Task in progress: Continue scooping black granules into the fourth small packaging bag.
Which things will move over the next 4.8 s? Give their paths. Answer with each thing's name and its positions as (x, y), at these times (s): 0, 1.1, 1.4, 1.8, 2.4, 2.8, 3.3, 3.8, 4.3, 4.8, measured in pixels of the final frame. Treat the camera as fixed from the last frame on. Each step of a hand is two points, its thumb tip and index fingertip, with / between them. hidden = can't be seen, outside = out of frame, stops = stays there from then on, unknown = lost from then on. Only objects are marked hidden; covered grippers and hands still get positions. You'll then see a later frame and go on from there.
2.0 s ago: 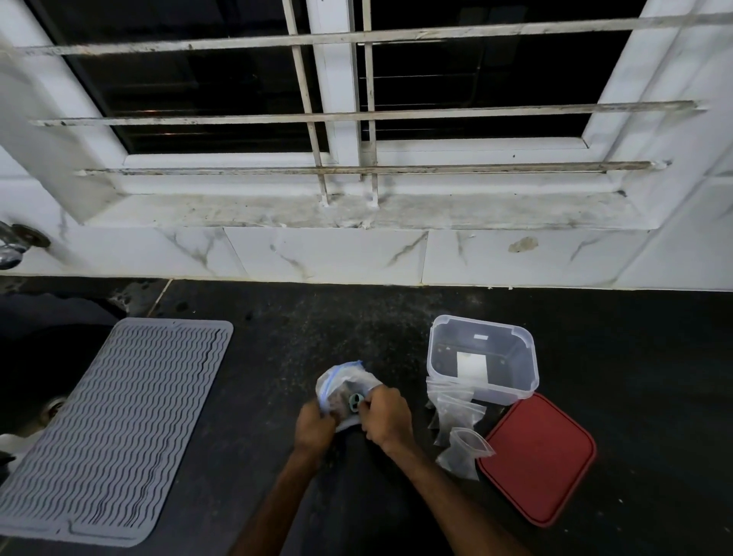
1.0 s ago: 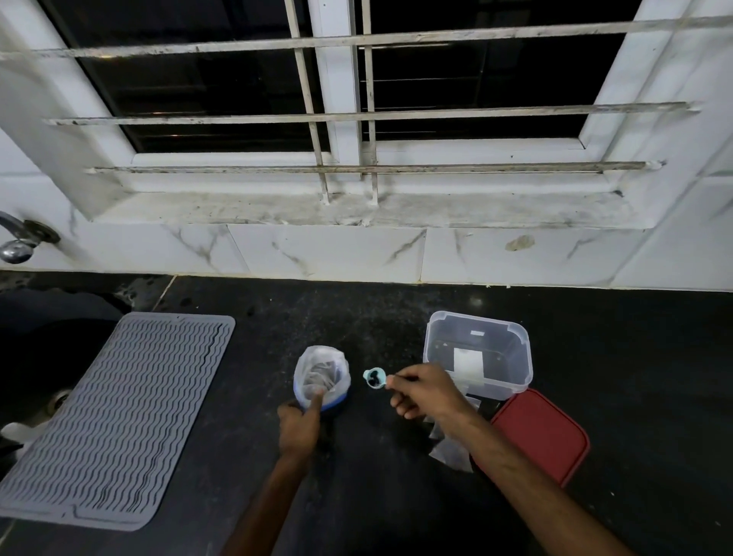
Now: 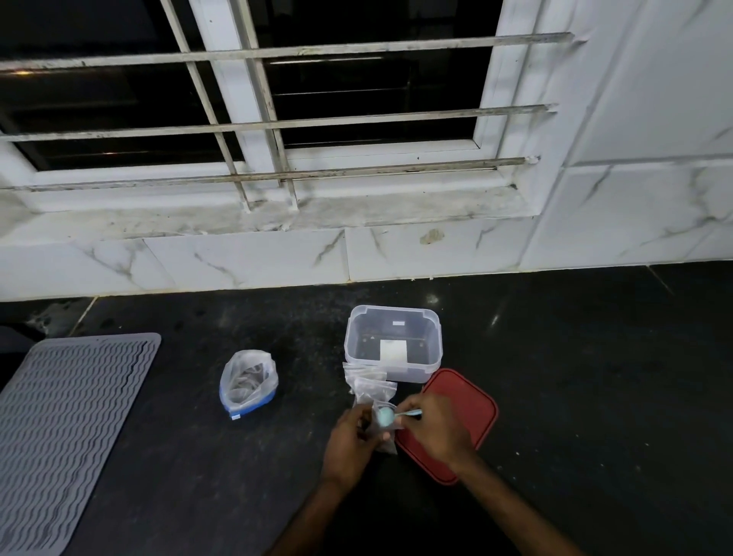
light blue measuring scoop: (393, 416) (383, 405) (385, 406) (383, 412) (439, 408) (410, 391) (388, 410) (384, 400) (384, 412) (379, 413)
small clear zip bag: (384, 433) (381, 421) (381, 420) (382, 425) (381, 417) (381, 414) (379, 426) (376, 426) (373, 431) (370, 433)
left hand: (387, 438)/(383, 413) (385, 422)/(382, 400) (382, 422)/(379, 400) (386, 426)/(380, 402) (376, 407)/(377, 411) (374, 407)/(374, 403) (374, 420)/(376, 409) (364, 425)/(369, 403) (368, 424)/(373, 402) (379, 429)/(369, 413)
right hand: (396, 421)/(392, 417) (392, 405)/(387, 400) (391, 406)/(386, 402) (390, 407)/(385, 403) (446, 398)/(442, 408) (421, 391)/(417, 397) (395, 414)/(390, 409) (395, 397)/(389, 402) (392, 416)/(387, 410) (389, 415)/(383, 411)

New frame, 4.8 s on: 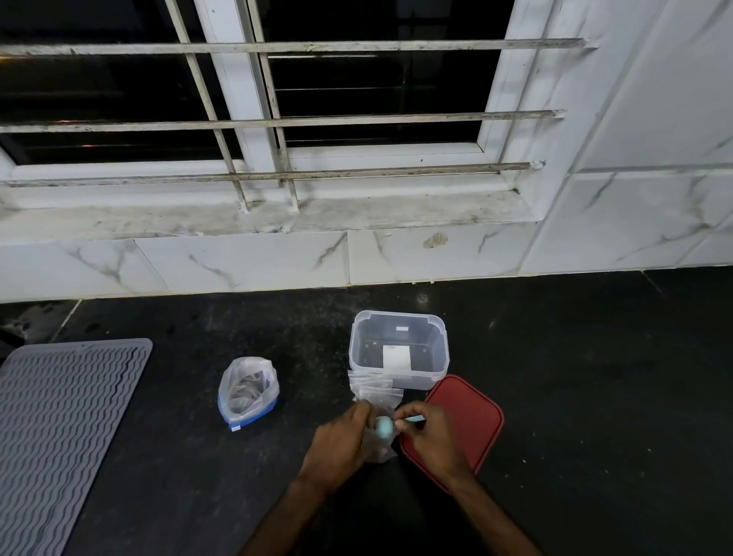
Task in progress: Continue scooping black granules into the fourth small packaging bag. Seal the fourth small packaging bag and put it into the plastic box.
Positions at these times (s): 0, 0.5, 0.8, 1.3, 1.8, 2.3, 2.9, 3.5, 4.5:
light blue measuring scoop: (391, 425) (391, 424) (391, 418) (424, 412) (447, 411) stops
small clear zip bag: (380, 445) (381, 441) (379, 439) (376, 436) (378, 416) (365, 406) (367, 401) (359, 384) (377, 343)
left hand: (389, 441)/(378, 423) (400, 440)/(379, 416) (386, 442)/(380, 413) (371, 426)/(369, 422) (372, 401)/(370, 404) (355, 393)/(356, 392) (357, 387)/(357, 384) (342, 370)/(349, 372) (367, 332)/(366, 325)
right hand: (397, 425)/(391, 421) (395, 420)/(391, 420) (397, 416)/(394, 414) (433, 402)/(429, 416) (390, 405)/(391, 391) (371, 401)/(376, 403) (366, 386)/(369, 387) (368, 371)/(371, 373) (394, 331)/(392, 332)

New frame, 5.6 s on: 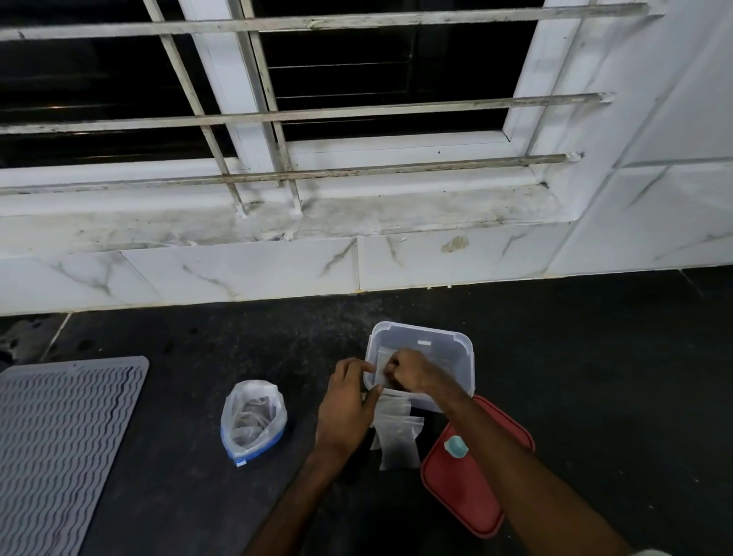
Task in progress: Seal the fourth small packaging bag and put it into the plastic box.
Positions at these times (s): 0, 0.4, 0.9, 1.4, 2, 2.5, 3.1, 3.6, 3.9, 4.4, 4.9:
clear plastic box: (421, 361) (421, 361) (421, 361) (418, 369) (418, 372) stops
small clear zip bag: (399, 443) (399, 443) (397, 435) (430, 354) (417, 377) (415, 380) (431, 393) (431, 393) hidden hidden hidden
small clear zip bag: (392, 407) (392, 407) (392, 407) (392, 407) (392, 407) (392, 407) (394, 444) (437, 350) (397, 379) (421, 396) hidden
small clear zip bag: hidden hidden hidden hidden hidden hidden (383, 439) (339, 404) (341, 415) (383, 391) (429, 372)
left hand: (382, 386)/(374, 367) (361, 395)/(349, 368) (366, 400)/(361, 373) (389, 405)/(390, 380) (392, 410)/(395, 388) (393, 414)/(384, 381) (378, 433)/(373, 436) (323, 391)/(325, 397) (327, 399)/(325, 402) (371, 371)/(367, 380) (415, 355)/(396, 336)
right hand: (391, 372)/(391, 378) (418, 373)/(422, 396) (414, 426)/(417, 433) (446, 339)/(446, 344) (432, 374)/(437, 351) (421, 359)/(420, 360) (401, 439)/(405, 444) (448, 335)/(451, 350) (399, 363)/(403, 373) (394, 344)/(383, 356) (437, 346)/(438, 350)

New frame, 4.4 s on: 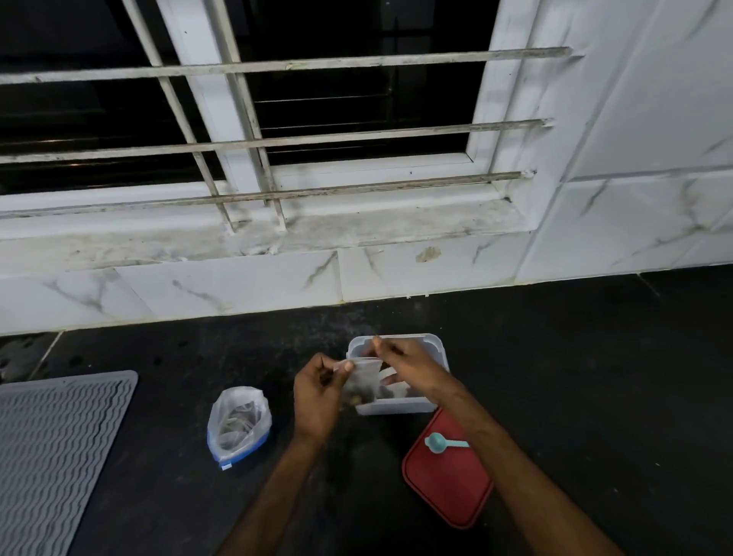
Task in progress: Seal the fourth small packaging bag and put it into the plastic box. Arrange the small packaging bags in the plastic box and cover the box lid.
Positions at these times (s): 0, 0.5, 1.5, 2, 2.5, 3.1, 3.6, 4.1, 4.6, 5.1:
light blue measuring scoop: (443, 443) (443, 443) (448, 441) (491, 382) stops
red box lid: (448, 470) (448, 470) (448, 470) (448, 470) (465, 465) (538, 406) (419, 382) (406, 370) (408, 373) (411, 384)
clear plastic box: (399, 374) (399, 374) (402, 373) (403, 375) (404, 376) (403, 378) (405, 382) (401, 401) (407, 403) (412, 415)
small clear zip bag: (361, 383) (406, 369) (403, 381) (403, 381) (403, 381) (403, 381) hidden hidden hidden hidden
left hand: (350, 367)/(346, 375) (392, 353)/(374, 336) (385, 381)/(367, 346) (388, 387)/(364, 351) (367, 375)/(358, 348) (369, 379)/(357, 352) (347, 360)/(360, 362) (364, 362)/(352, 348) (371, 376)/(357, 344) (369, 365)/(360, 363)
right hand: (371, 341)/(361, 353) (413, 345)/(415, 349) (438, 443)/(445, 421) (475, 394)/(480, 383) (465, 421)/(487, 399) (540, 379)/(534, 364) (459, 392)/(449, 391) (433, 352)/(438, 332) (441, 352)/(435, 330) (441, 345)/(438, 344)

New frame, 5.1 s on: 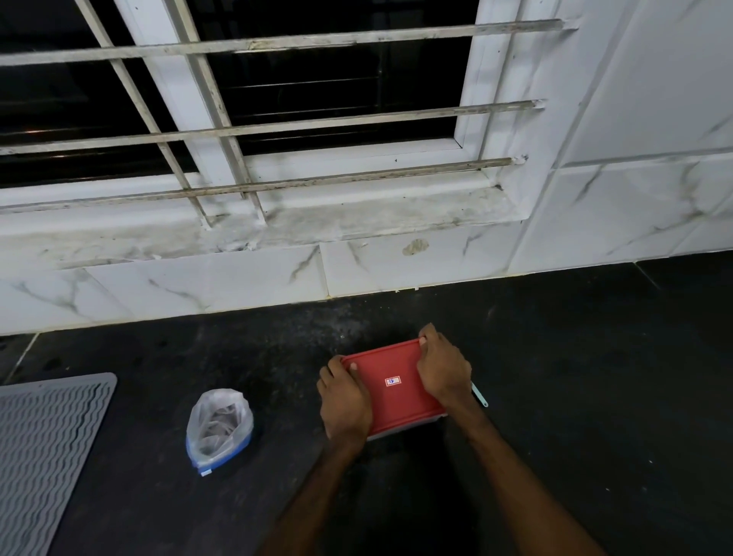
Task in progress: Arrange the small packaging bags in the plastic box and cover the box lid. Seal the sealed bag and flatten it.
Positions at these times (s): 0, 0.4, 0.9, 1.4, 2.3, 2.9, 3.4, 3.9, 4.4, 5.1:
large blue-zip plastic bag: (219, 430) (219, 430) (219, 430) (219, 430) (219, 430) (219, 430) (219, 430) (225, 414) (244, 390) (246, 383)
light blue measuring scoop: (478, 393) (478, 393) (478, 393) (478, 393) (443, 335) (428, 308) (415, 325) stops
red box lid: (392, 385) (394, 384) (387, 377) (384, 393) (384, 331) stops
clear plastic box: (396, 414) (393, 416) (390, 420) (391, 400) (392, 365) stops
left hand: (350, 365)/(341, 362) (382, 368)/(357, 338) (379, 360)/(363, 325) (379, 375)/(354, 340) (394, 348)/(371, 313) (392, 349)/(372, 328) (186, 415)/(174, 429) (208, 432)/(204, 433) (217, 398)/(208, 397) (210, 404)/(206, 396)
right hand: (425, 343)/(422, 341) (403, 348)/(411, 321) (390, 353)/(398, 322) (384, 373)/(395, 337) (452, 353)/(468, 339) (417, 316)/(429, 305) (305, 340)/(314, 349) (243, 386)/(243, 396) (269, 387)/(270, 377) (286, 380)/(284, 371)

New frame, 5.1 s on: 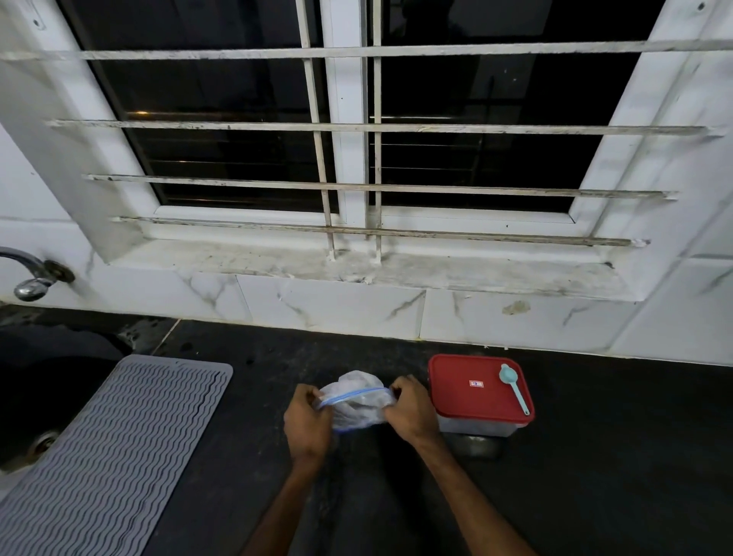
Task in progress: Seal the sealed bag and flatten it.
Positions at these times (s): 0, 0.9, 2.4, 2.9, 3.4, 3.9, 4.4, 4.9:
large blue-zip plastic bag: (355, 401) (375, 404) (333, 401) (340, 404) (345, 382) (345, 378) (303, 370) (321, 372)
left hand: (324, 411)/(323, 403) (352, 412)/(340, 410) (316, 384)/(318, 377) (329, 379)/(334, 374) (315, 365)/(322, 367) (316, 374)/(324, 369) (262, 371)/(263, 372) (276, 358)/(281, 357)
right hand: (387, 408)/(387, 399) (401, 401)/(408, 390) (357, 435)/(368, 443) (359, 393)/(355, 380) (402, 345)/(405, 342) (360, 400)/(357, 387) (439, 379)/(433, 383) (412, 399)/(408, 406)

